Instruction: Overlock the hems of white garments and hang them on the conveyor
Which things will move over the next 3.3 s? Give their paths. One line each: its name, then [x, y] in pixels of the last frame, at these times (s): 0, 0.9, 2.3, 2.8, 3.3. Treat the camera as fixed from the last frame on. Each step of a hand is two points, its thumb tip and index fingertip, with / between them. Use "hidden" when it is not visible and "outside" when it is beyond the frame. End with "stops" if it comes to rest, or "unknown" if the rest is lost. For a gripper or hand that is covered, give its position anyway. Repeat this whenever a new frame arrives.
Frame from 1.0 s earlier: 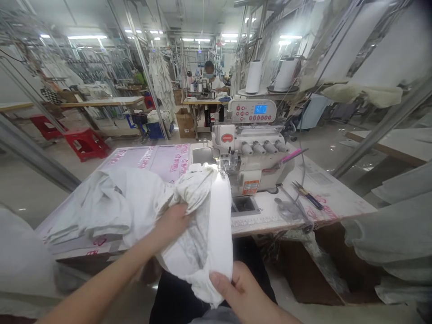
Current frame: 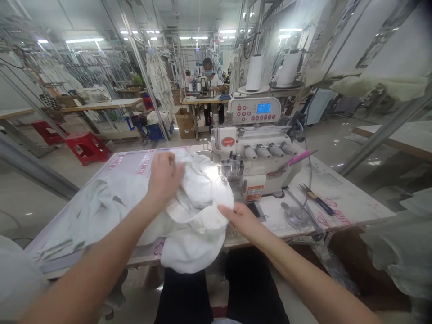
white elastic-waist trousers: [169, 205] [167, 240] [168, 201] [164, 205] [155, 195]
left hand: [186, 170]/[182, 167] outside [176, 165]/[171, 160] unknown
right hand: [218, 208]/[223, 221] [223, 294]/[223, 309] [219, 216]/[224, 230] [223, 179]/[232, 181] [218, 213]/[225, 224]

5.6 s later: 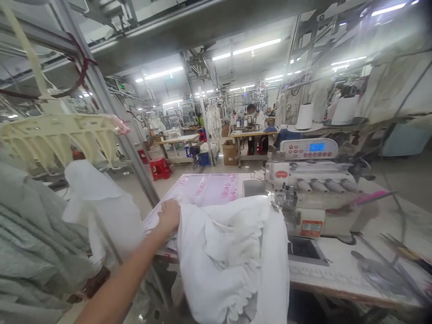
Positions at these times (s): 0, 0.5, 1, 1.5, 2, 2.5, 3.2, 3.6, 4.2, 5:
white elastic-waist trousers: [219, 252] [220, 230] [232, 237] [233, 226] [231, 216] [230, 239] [233, 231] [231, 211] [228, 202] [210, 203]
black and yellow thread snips: [408, 252] [408, 252] [408, 252] [408, 252] [408, 252] [408, 252] [408, 252] [408, 252] [408, 252] [358, 234]
left hand: [199, 205]/[197, 197] [251, 233]/[245, 221] [245, 209]/[244, 213] [245, 192]/[243, 196] [272, 238]/[265, 243] [281, 323]/outside [246, 212]/[238, 221] [241, 188]/[236, 195] [263, 226]/[274, 211] [241, 214]/[248, 208]

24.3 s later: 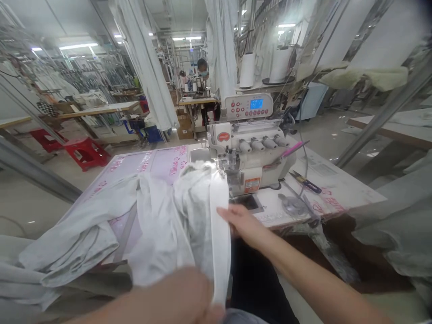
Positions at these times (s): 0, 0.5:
left hand: [216, 271]/[200, 289] [225, 322]/outside
right hand: [218, 205]/[228, 218] [222, 262]/[230, 282]

